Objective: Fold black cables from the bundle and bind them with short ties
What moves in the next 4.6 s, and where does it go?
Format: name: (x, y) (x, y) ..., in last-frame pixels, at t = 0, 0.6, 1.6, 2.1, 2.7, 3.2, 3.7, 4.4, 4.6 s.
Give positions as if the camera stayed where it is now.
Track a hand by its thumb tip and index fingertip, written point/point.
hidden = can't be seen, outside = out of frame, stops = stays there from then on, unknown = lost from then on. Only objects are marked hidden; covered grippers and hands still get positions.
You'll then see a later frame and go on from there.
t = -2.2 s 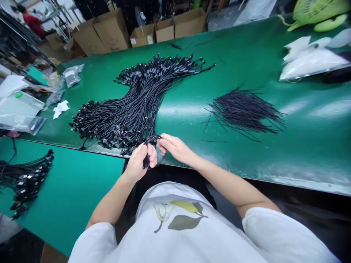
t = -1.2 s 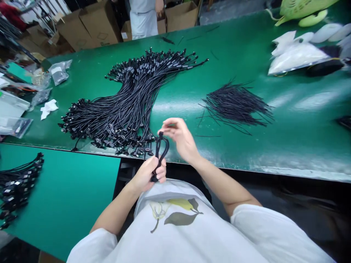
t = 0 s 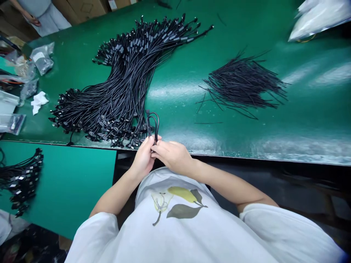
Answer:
black cable: (152, 133) (161, 163) (154, 134) (162, 156) (177, 155) (185, 152) (177, 131) (172, 141) (163, 151)
left hand: (155, 135)/(159, 138) (165, 165)/(166, 172) (156, 132)/(160, 135) (165, 147)/(164, 157) (173, 157)/(172, 160) (183, 151)/(179, 160) (178, 133)/(179, 140) (168, 144)/(168, 151) (166, 148)/(163, 155)
right hand: (156, 153)/(154, 149) (168, 162)/(177, 164) (160, 142)/(160, 145) (164, 154)/(168, 148) (178, 158)/(181, 156) (192, 148)/(192, 145) (272, 89)/(264, 92) (170, 151)/(169, 149) (166, 155)/(169, 152)

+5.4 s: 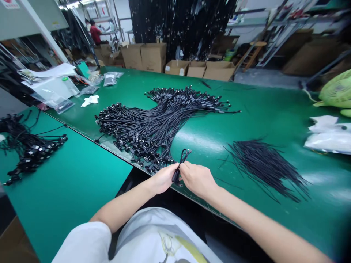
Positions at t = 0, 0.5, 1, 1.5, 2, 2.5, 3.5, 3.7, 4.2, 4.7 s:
black cable: (180, 167) (168, 174) (177, 164) (203, 176) hidden hidden (181, 127) (176, 124) (201, 164) (193, 201)
short black tie: (179, 169) (168, 175) (178, 169) hidden hidden hidden hidden hidden hidden hidden
left hand: (181, 163)/(189, 166) (160, 151)/(178, 173) (181, 171)/(186, 168) (204, 185)/(200, 187) (198, 188)/(200, 181) (167, 161)/(165, 154) (141, 145)/(142, 148) (130, 140)/(132, 145) (144, 149)/(147, 146) (141, 190)/(145, 195)
right hand: (182, 169)/(182, 173) (179, 176)/(177, 182) (180, 169)/(180, 177) (200, 170)/(190, 175) unknown

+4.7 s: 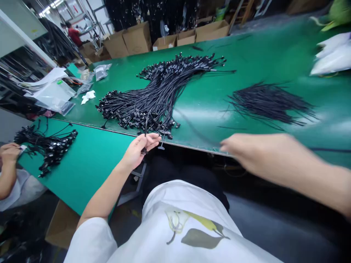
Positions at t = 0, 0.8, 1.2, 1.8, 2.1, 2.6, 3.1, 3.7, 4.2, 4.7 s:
black cable: (195, 131) (175, 141) (174, 131) (195, 152) (194, 154) (201, 161) (197, 166) (197, 175) (196, 165) (191, 157)
left hand: (149, 139)/(154, 145) (148, 144)/(154, 142) (158, 137)/(163, 138) (189, 147)/(189, 160) (184, 151)/(186, 161) (196, 170)/(195, 176) (198, 164)/(201, 176) (198, 177)/(192, 181) (192, 164)/(191, 173) (192, 156)/(191, 165)
right hand: (216, 159)/(223, 164) (248, 146)/(237, 144) (218, 164)/(221, 171) (196, 143)/(196, 152) (204, 139)/(200, 152) (211, 141)/(196, 149) (205, 140)/(196, 146) (198, 179)/(202, 180) (278, 123)/(272, 124) (270, 131)/(265, 126)

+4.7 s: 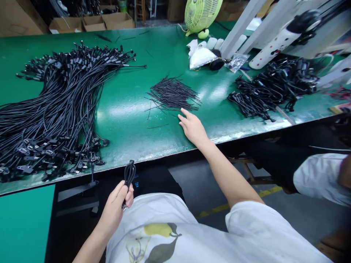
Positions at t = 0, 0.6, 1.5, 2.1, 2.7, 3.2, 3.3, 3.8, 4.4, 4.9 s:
black cable: (128, 181) (134, 183) (137, 192) (132, 181) (135, 197) (131, 196) (130, 199) (130, 195) (120, 178) (114, 206)
short black tie: (177, 113) (176, 157) hidden hidden hidden hidden hidden hidden (119, 181) (115, 207)
left hand: (128, 182)/(131, 190) (137, 187)/(139, 195) (138, 188)/(144, 191) (131, 184)/(132, 171) (139, 189)/(143, 191) (136, 185)/(136, 191) (136, 187)/(136, 192) (135, 191)/(132, 196) (109, 181)/(124, 176) (91, 184)/(124, 203)
right hand: (181, 123)/(177, 118) (184, 156)/(178, 153) (137, 192)/(138, 195) (134, 180)/(133, 187) (140, 183)/(140, 191) (135, 186)/(135, 190) (136, 190)/(132, 191) (137, 190)/(142, 185) (122, 180)/(128, 182) (123, 197)/(131, 200)

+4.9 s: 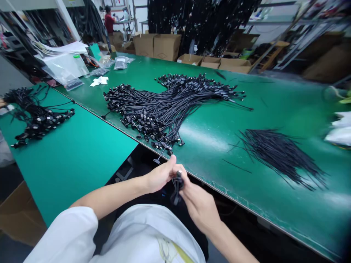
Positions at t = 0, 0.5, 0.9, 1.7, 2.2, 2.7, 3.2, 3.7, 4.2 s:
black cable: (177, 187) (193, 172) (203, 167) hidden hidden hidden hidden hidden hidden
black cable: hidden hidden hidden hidden (174, 133) (191, 123) (199, 130) (196, 111) (196, 124)
bundle of black cables: (165, 106) (165, 106) (165, 106) (165, 106) (165, 106) (165, 106) (165, 105) (164, 98) (164, 94)
short black tie: (177, 188) (193, 174) (202, 169) hidden hidden hidden hidden hidden hidden
left hand: (180, 159)/(187, 192) (191, 180)/(198, 175) (205, 176)/(206, 177) (167, 159)/(169, 151) (154, 156)/(159, 156) (159, 143)/(160, 127) (177, 160)/(183, 144) (173, 123)/(177, 120) (181, 133)/(183, 130)
right hand: (187, 187)/(186, 197) (195, 172)/(197, 185) (214, 178)/(207, 173) (327, 181)/(320, 178) (182, 123)/(177, 121) (203, 120)/(194, 121) (183, 147)/(181, 137) (174, 117)/(173, 111) (197, 116)/(200, 119)

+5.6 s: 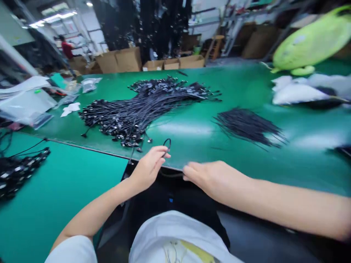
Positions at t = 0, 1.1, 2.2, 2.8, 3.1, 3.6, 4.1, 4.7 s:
black cable: (167, 155) (152, 146) (176, 179) (178, 190) (184, 192) (188, 192) (190, 184) (193, 191)
left hand: (163, 159)/(169, 160) (124, 147)/(131, 137) (178, 180)/(178, 185) (184, 201)/(186, 202) (191, 212)/(190, 212) (190, 193)/(190, 202) (186, 189)/(184, 200) (194, 190)/(189, 199)
right hand: (186, 172)/(189, 177) (205, 174)/(209, 178) (182, 171)/(179, 178) (174, 172)/(171, 176) (175, 172)/(175, 177) (187, 166)/(186, 176) (192, 177)/(189, 174) (195, 192)/(198, 190)

